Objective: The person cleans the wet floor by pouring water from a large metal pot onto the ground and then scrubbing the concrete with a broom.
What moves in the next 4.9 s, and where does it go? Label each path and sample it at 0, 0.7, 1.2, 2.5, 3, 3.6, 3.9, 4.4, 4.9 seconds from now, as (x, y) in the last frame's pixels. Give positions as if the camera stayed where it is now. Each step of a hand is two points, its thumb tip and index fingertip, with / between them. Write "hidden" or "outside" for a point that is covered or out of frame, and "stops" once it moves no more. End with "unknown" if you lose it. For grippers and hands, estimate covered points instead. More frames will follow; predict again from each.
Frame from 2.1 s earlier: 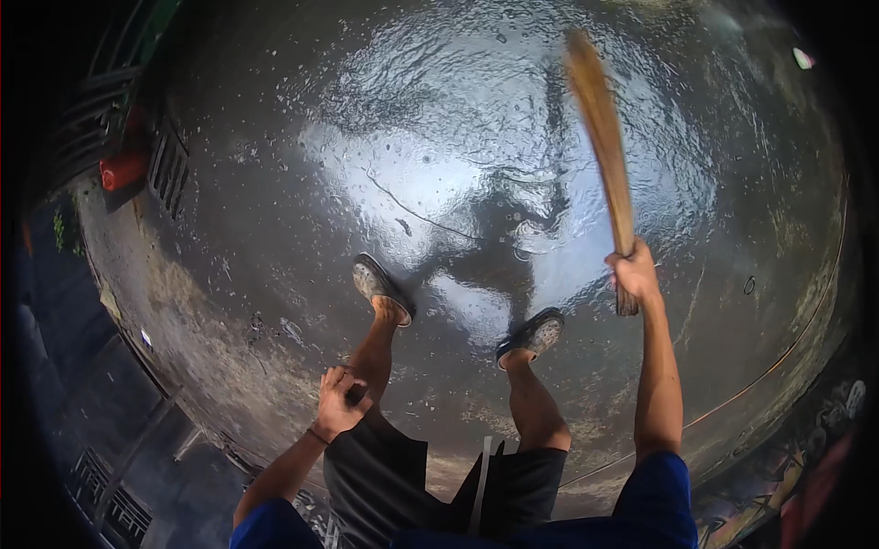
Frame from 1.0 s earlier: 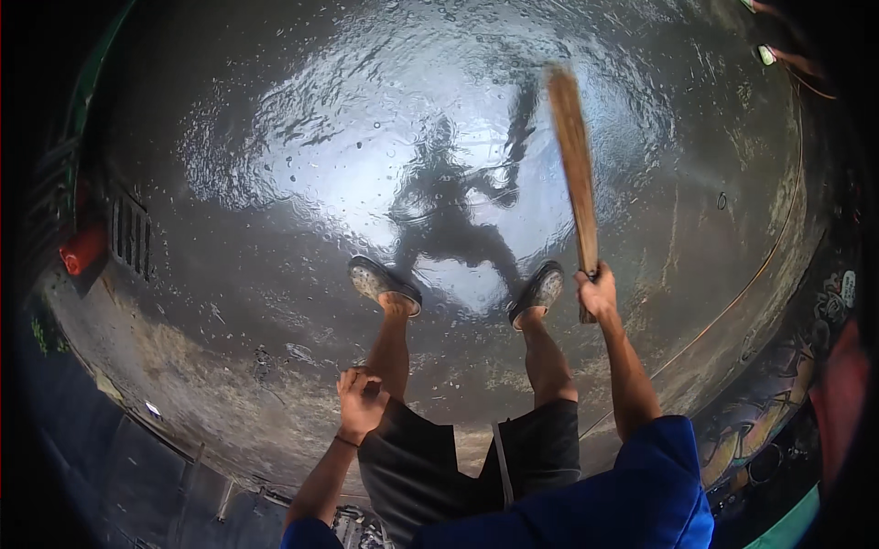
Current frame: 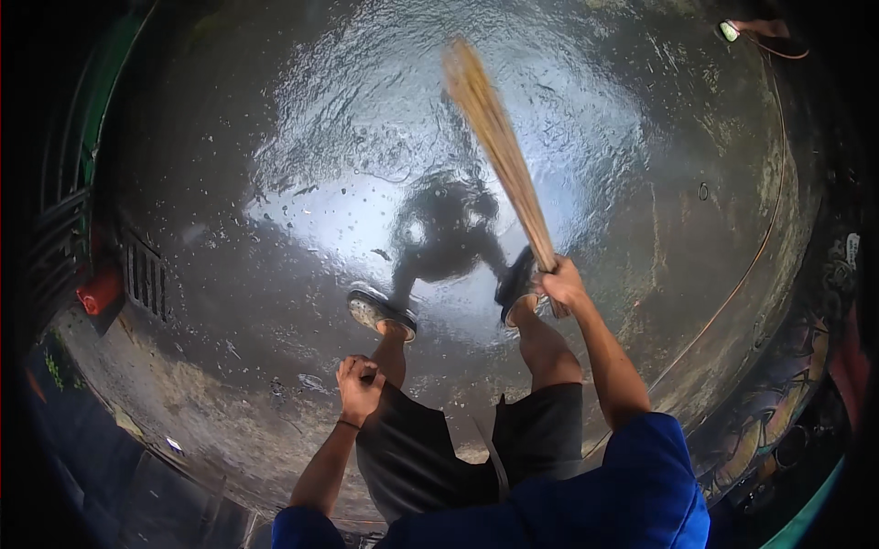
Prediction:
brown stick broom: (510, 169) (438, 139) (524, 91) (445, 194) (280, 261) (215, 296) (216, 301) (325, 248) (201, 312)
left hand: (383, 376)/(376, 368) (433, 368)/(419, 365) (374, 352)/(361, 344) (294, 413)/(285, 410) (255, 412)/(248, 409) (255, 409)/(248, 407) (263, 413)/(256, 410) (260, 411)/(254, 408) (248, 409)/(243, 408)
right hand: (540, 271)/(545, 263) (477, 189)/(481, 169) (522, 164)/(525, 165) (418, 258)/(426, 253) (279, 319)/(286, 314) (226, 349)/(232, 342) (234, 354)/(241, 342) (323, 303)/(326, 307) (217, 348)/(221, 348)

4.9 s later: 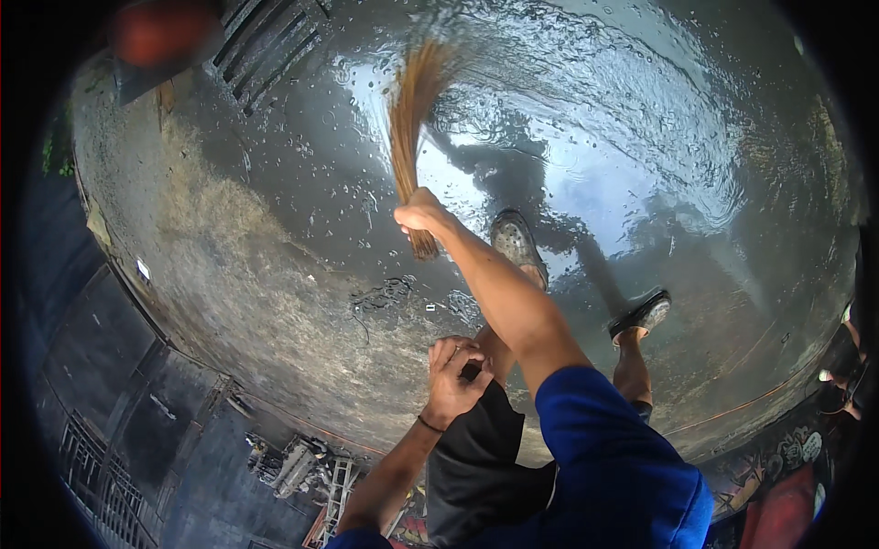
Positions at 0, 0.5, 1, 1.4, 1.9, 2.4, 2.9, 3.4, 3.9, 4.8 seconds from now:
brown stick broom: (405, 141) (559, 180) (612, 245) (352, 147) (597, 173) (332, 116) (503, 147) (567, 103) (328, 116) (404, 157)
left hand: (490, 365)/(482, 361) (511, 383)/(503, 377) (406, 389)/(395, 379) (359, 366)/(349, 358) (365, 365)/(356, 358) (355, 353)/(347, 345) (373, 362)/(365, 353) (361, 355)/(352, 347) (370, 361)/(362, 356) (372, 369)/(363, 368)
right hand: (402, 213)/(407, 217) (558, 284)/(565, 272) (563, 266)/(562, 270) (342, 212)/(349, 212) (544, 246)/(550, 242) (332, 175)/(339, 175) (499, 269)/(512, 257) (520, 153)/(520, 157) (341, 187)/(347, 184) (384, 239)/(396, 235)

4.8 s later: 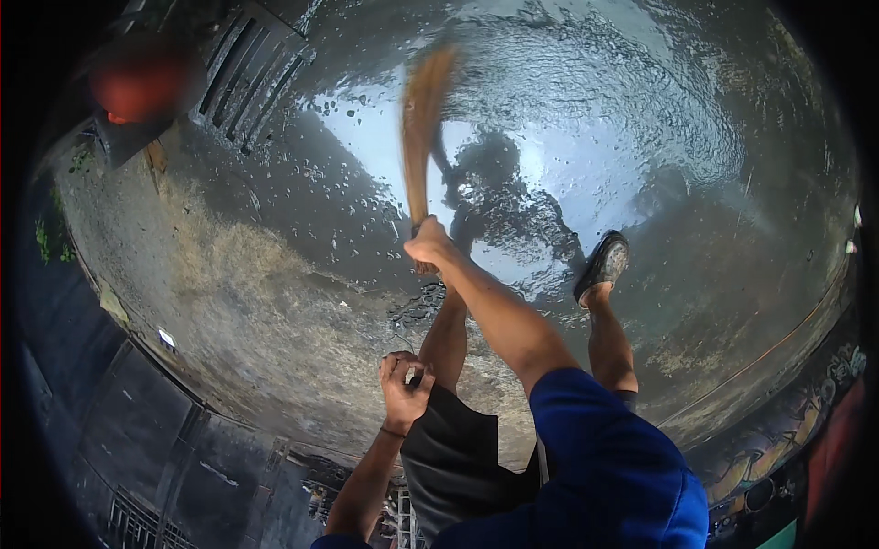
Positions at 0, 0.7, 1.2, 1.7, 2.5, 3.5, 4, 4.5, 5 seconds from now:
brown stick broom: (416, 155) (650, 148) (358, 141) (680, 215) (466, 235) (681, 450) (714, 400) (726, 328) (690, 321)
left hand: (432, 372)/(423, 372) (450, 377)/(438, 373) (434, 371)/(423, 367) (440, 369)/(430, 367) (442, 356)/(430, 357) (591, 409)/(581, 399) (639, 429)/(634, 424) (650, 437)/(655, 427) (654, 435)/(651, 427)
right hand: (415, 240)/(425, 235) (618, 181)/(620, 186) (394, 207)/(397, 197) (647, 283)/(652, 278) (532, 317)/(534, 291) (629, 471)/(628, 473) (683, 429)/(682, 429) (704, 339)/(703, 340) (678, 367)/(678, 352)

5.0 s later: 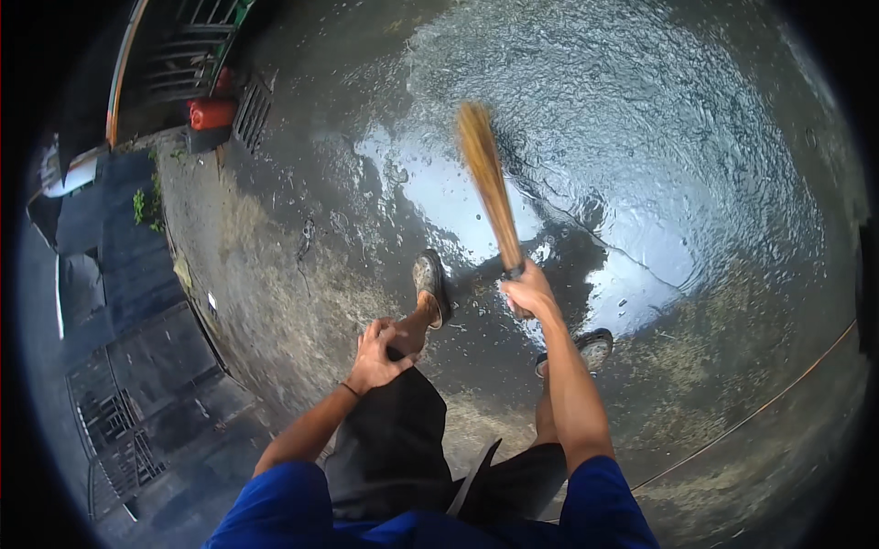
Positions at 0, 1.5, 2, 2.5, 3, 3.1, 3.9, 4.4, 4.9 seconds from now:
brown stick broom: (494, 202) outside (403, 22) outside (340, 46) (319, 63) (318, 53) (287, 78) (323, 142)
left hand: (415, 360)/(403, 335) (348, 165)/(349, 157) (332, 136)/(330, 135) (297, 69)/(293, 72) (283, 76)/(283, 74) (288, 74)/(288, 70) (288, 67)/(287, 67) (286, 55)/(287, 59) (290, 50)/(288, 57)
right hand: (507, 285)/(516, 270) (521, 45)/(535, 38) (405, 52)/(416, 48) (404, 8)/outside (344, 64)/(355, 58) (328, 70)/(337, 65) (325, 76)/(327, 75) (295, 67)/(301, 62) (325, 115)/(331, 111)

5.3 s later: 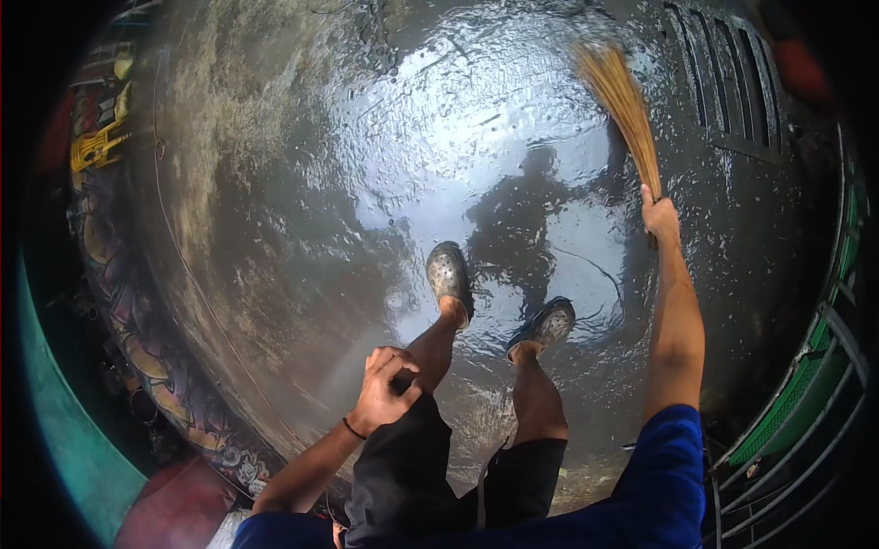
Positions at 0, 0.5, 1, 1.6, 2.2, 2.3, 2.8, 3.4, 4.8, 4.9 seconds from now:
brown stick broom: (637, 140) (437, 158) (528, 50) (639, 69) (675, 130) (706, 151) (534, 139) (708, 225) (664, 184) (635, 177)
left hand: (415, 384)/(413, 371) (412, 370)/(408, 356) (422, 347)/(418, 333) (407, 366)/(402, 356) (389, 344)/(381, 336) (386, 348)/(380, 340) (399, 362)/(392, 350) (435, 377)/(432, 351) (436, 395)/(433, 376) (442, 392)/(437, 373)
right hand: (644, 185)/(660, 207) (478, 237)/(515, 240) (571, 84)/(605, 108) (649, 123)/(669, 160) (693, 187)/(708, 218) (715, 209)/(726, 243) (575, 241)/(598, 255) (712, 283)/(719, 302) (683, 264)/(686, 280) (669, 259)/(675, 275)

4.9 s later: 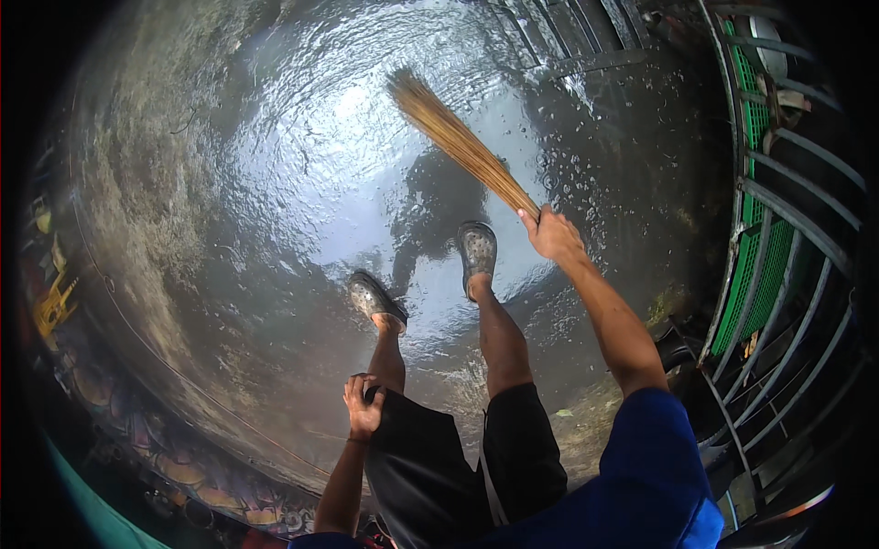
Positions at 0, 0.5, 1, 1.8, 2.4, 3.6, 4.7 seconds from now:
brown stick broom: (470, 152) (641, 245) (438, 123) (452, 114) (470, 123) (453, 122) (447, 253)
left hand: (384, 392)/(374, 380) (344, 354)/(329, 332) (282, 296)/(294, 273) (248, 267)/(261, 250) (249, 268)/(262, 251) (241, 265)/(254, 247) (223, 276)/(234, 267)
right hand: (529, 212)/(551, 218) (622, 298)/(612, 314) (386, 136)/(372, 162) (376, 154)/(380, 158) (398, 170)/(400, 172) (388, 157)/(390, 153) (358, 285)/(373, 285)

